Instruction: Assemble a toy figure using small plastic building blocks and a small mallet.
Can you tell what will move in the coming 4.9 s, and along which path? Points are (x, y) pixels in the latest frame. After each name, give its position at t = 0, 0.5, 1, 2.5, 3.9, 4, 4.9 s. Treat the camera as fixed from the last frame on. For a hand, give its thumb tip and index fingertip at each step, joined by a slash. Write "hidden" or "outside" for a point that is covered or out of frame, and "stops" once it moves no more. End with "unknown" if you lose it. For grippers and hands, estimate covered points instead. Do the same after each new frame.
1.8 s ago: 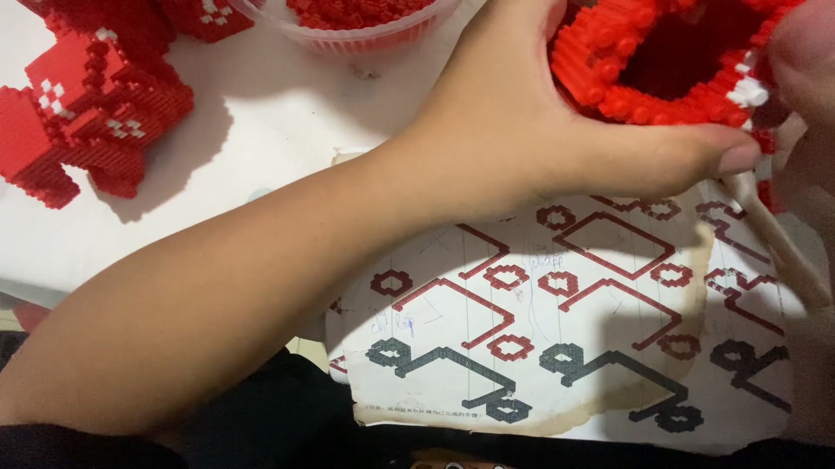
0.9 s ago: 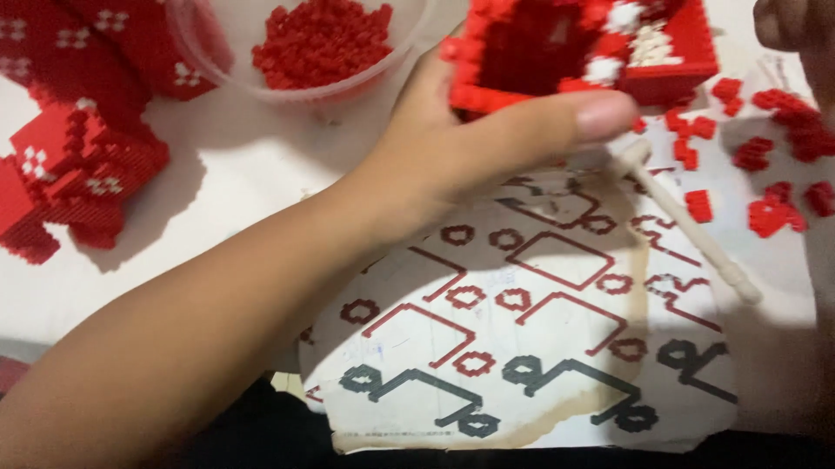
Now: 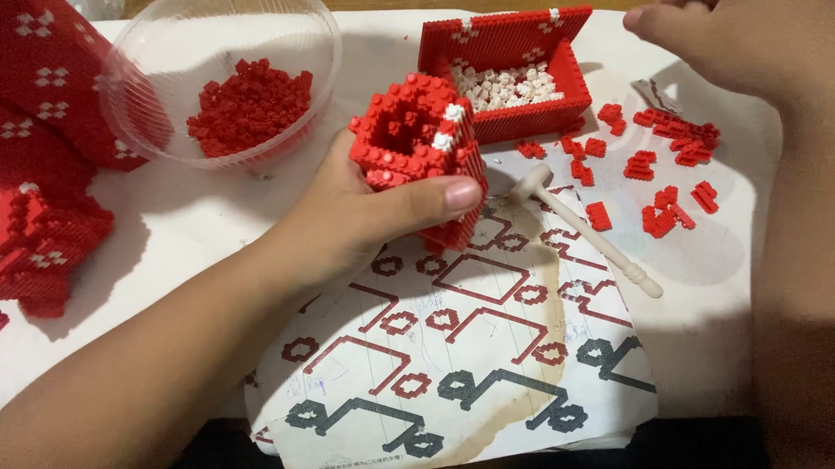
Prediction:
hollow red block assembly with white accents: (420, 150) (443, 179) (487, 201) (530, 238) (501, 206) (502, 209) (501, 216)
left hand: (472, 189)/(460, 167) (494, 258)/(483, 147) (504, 313)/(549, 182) (515, 310)/(565, 188) (517, 288)/(533, 166) (517, 291)/(531, 165) (519, 293)/(524, 166)
right hand: (631, 18)/(681, 41) (530, 45)/(546, 55) (344, 71)/(345, 76) (601, 155)/(583, 143) (556, 248)/(520, 206) (560, 246)/(518, 206) (547, 252)/(539, 217)

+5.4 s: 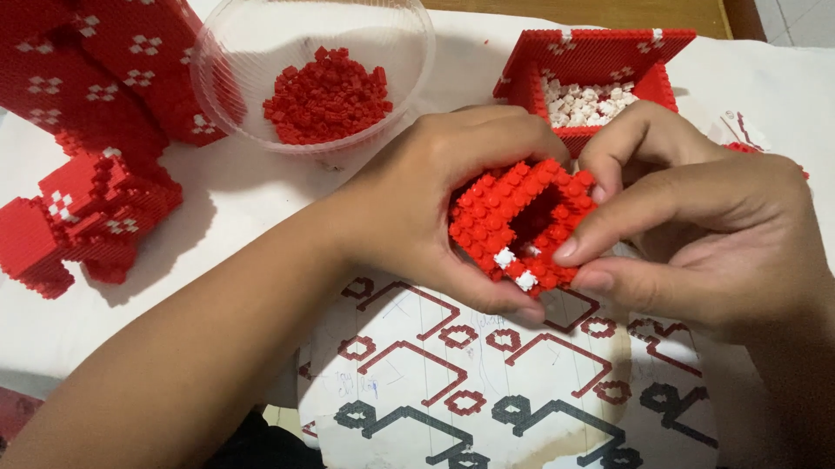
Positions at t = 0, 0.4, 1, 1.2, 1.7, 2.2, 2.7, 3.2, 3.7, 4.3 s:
hollow red block assembly with white accents: (522, 224) (520, 225) (521, 233) (521, 236) (542, 212) (541, 215) (544, 219) (555, 236) (556, 240) (529, 199)
left hand: (537, 329)/(560, 188) (540, 312)/(556, 186) (538, 316)/(545, 199) (542, 302)/(545, 202) (552, 290)/(563, 157) (554, 284)/(562, 164) (547, 269)/(560, 177) (550, 299)/(587, 174) (560, 314)/(589, 169) (536, 288)/(571, 180)
right hand: (577, 279)/(570, 239) (576, 279)/(569, 241) (563, 282)/(557, 248) (551, 282)/(554, 253) (572, 269)/(584, 128) (570, 257)/(572, 165) (574, 256)/(561, 184) (645, 270)/(598, 185) (599, 288)/(564, 170) (668, 227)/(645, 110)

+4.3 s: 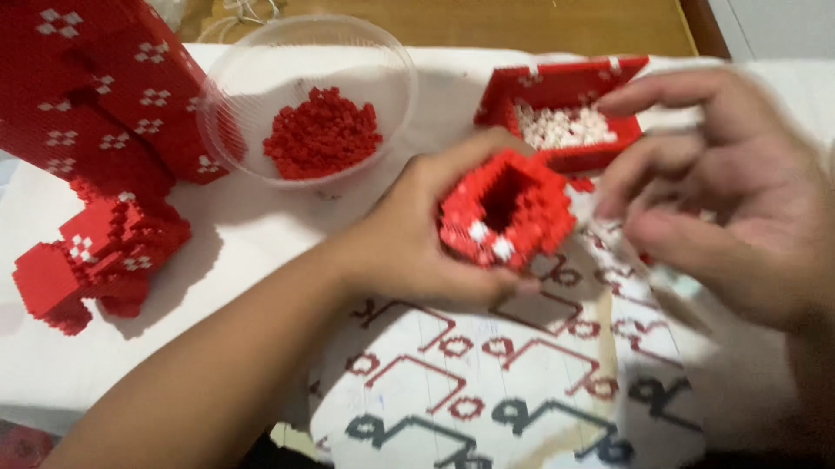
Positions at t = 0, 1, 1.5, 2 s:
hollow red block assembly with white accents: (506, 211) (503, 272) (491, 251) (499, 280)
small white mallet: (676, 284) (732, 194) (621, 293) (758, 285)
left hand: (518, 291)/(542, 193) (504, 348)/(537, 272) (495, 318)/(520, 260) (508, 351)/(523, 280)
right hand: (630, 229)/(604, 127) (828, 241)/(821, 239) (675, 322)/(653, 327) (815, 337)/(784, 312)

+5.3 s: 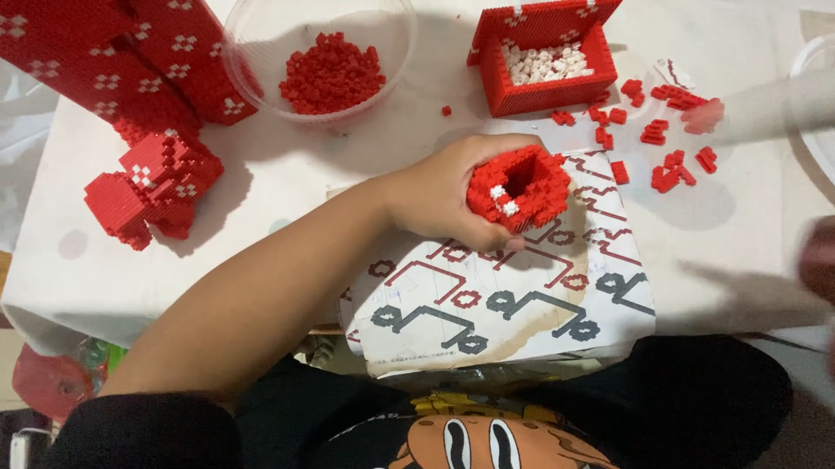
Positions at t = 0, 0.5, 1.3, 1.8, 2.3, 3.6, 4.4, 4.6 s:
hollow red block assembly with white accents: (518, 189) (523, 191) (505, 164) (518, 193) (553, 206) (550, 187) (546, 190) (541, 188)
small white mallet: (789, 130) (734, 157) (612, 217) (615, 239) hidden hidden hidden hidden
left hand: (515, 247)/(539, 196) (518, 252)/(534, 202) (514, 229)/(552, 150) (517, 238)/(567, 172) (559, 277)/(584, 163) (553, 223)/(575, 154) (547, 227)/(568, 161) (544, 219)/(567, 158)
right hand: (760, 271)/(751, 257) (781, 236)/(734, 241) (640, 252)/(642, 248) (588, 240)/(629, 183) (592, 242)/(593, 172) (580, 219)/(587, 185) (574, 223)/(584, 183) (574, 225)/(582, 183)

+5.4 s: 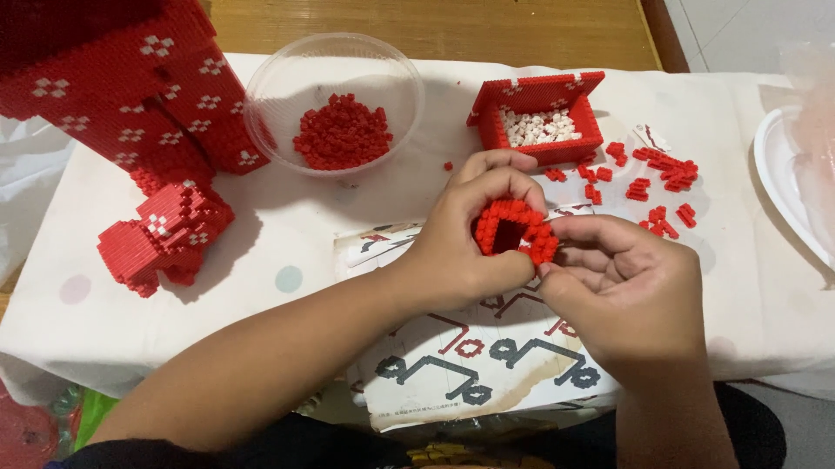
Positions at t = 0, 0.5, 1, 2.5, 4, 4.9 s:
hollow red block assembly with white accents: (515, 234) (514, 235) (513, 232) (519, 236) (490, 200) (470, 189)
left hand: (529, 259)/(538, 219) (525, 262)/(535, 216) (527, 260)/(533, 215) (519, 257)/(542, 214) (500, 223)/(512, 181) (450, 176)/(488, 150)
right hand: (547, 270)/(550, 232) (538, 268)/(550, 223) (539, 266)/(548, 220) (553, 268)/(565, 227) (525, 227)/(521, 185) (505, 281)/(527, 162)

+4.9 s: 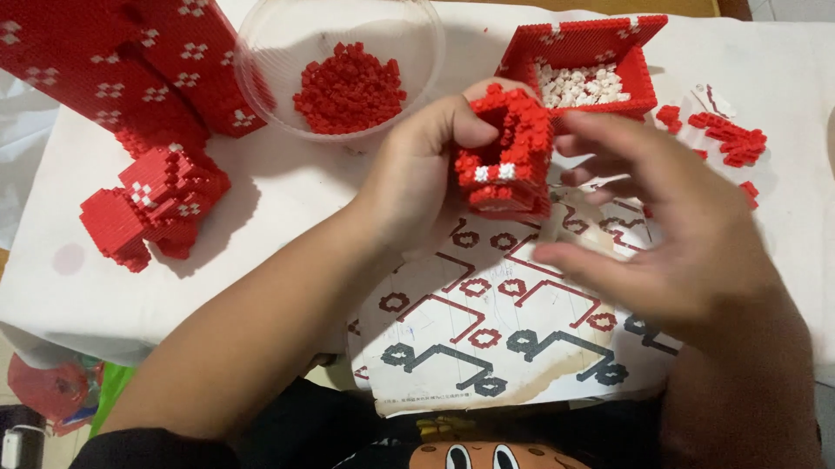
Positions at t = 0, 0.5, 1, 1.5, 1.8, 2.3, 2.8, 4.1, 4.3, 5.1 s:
hollow red block assembly with white accents: (505, 150) (505, 143) (533, 160) (542, 203) (472, 94) (436, 121) (490, 212) (482, 202) (477, 201) (471, 204)
left hand: (484, 133)/(529, 103) (453, 108)/(513, 118) (513, 200)/(541, 121) (549, 277)/(572, 185) (530, 188)/(514, 102) (475, 162)/(468, 136) (518, 270)/(509, 162) (506, 261)/(479, 181) (501, 261)/(481, 178) (495, 265)/(479, 178)
right hand: (541, 258)/(578, 117) (515, 197)/(541, 93) (569, 226)/(547, 120) (600, 267)/(530, 132) (534, 194)/(540, 152) (533, 257)/(551, 232) (660, 95)/(687, 118) (696, 134)/(711, 136) (691, 137)/(728, 142) (658, 195)/(679, 194)

